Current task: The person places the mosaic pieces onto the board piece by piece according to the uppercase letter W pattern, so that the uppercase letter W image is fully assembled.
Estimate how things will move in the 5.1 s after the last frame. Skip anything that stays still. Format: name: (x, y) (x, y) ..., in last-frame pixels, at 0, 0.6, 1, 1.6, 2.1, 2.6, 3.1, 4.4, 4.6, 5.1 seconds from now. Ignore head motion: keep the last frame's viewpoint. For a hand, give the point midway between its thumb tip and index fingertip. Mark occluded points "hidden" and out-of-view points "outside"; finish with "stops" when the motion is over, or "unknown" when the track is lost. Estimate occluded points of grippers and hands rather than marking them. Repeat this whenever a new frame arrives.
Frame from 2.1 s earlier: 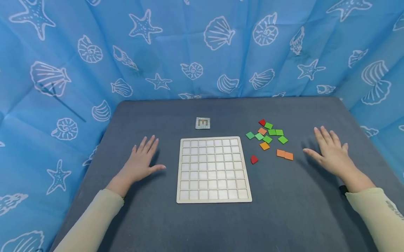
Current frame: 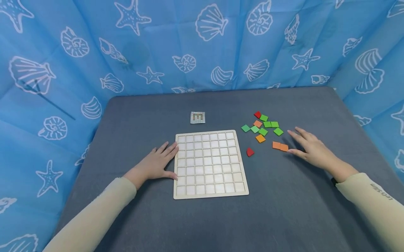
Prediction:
green square tile: (278, 132) (278, 132) (278, 132) (279, 130) (281, 130) (279, 128) (267, 128) (243, 130) (240, 132) (225, 142)
right hand: (292, 141) (286, 133) (283, 132) (281, 130) (284, 131) (283, 127) (272, 127) (249, 129) (245, 133) (232, 143)

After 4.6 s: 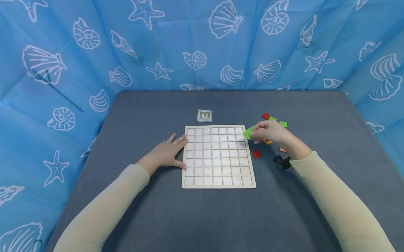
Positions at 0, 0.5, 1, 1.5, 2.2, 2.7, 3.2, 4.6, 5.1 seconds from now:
green square tile: (248, 133) (232, 142) (225, 146) (219, 148) (211, 154) (206, 159) (200, 161) stops
right hand: (253, 134) (239, 144) (231, 146) (224, 149) (218, 153) (212, 157) (206, 160) (206, 169) (206, 169)

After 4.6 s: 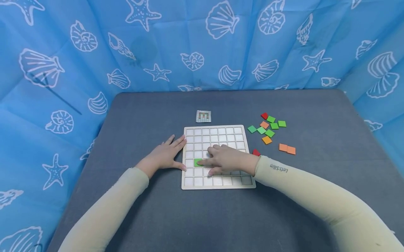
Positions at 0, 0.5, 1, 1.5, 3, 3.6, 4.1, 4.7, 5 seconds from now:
orange square tile: (291, 150) (291, 150) (291, 150) hidden (291, 150) (277, 144) (254, 141) (237, 141) (230, 144)
right hand: (206, 170) (206, 169) (230, 159) (277, 148) (296, 153) (282, 146) (258, 143) (242, 143) (234, 144)

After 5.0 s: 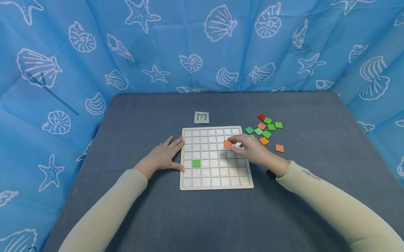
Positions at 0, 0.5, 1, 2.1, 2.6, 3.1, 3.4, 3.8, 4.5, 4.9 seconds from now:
orange square tile: (228, 144) (214, 149) (205, 151) (197, 154) stops
right hand: (232, 145) (219, 151) (209, 153) (200, 154) (201, 155) (204, 153) (213, 151) (225, 147) (246, 142) (261, 139)

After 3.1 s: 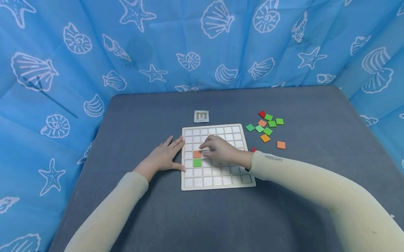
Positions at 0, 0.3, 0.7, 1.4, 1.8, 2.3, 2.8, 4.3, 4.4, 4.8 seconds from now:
right hand: (205, 152) (214, 150) (226, 146) (247, 140) (262, 136) (276, 134) (276, 131) (270, 131) stops

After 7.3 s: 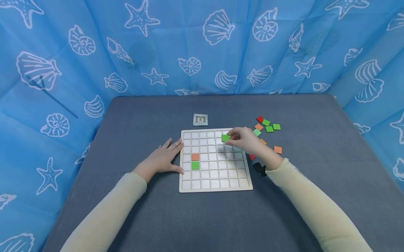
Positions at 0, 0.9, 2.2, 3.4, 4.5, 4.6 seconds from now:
green square tile: (225, 138) (204, 148) (195, 148) stops
right hand: (229, 140) (208, 152) (198, 150) (231, 137) (256, 155) (256, 155)

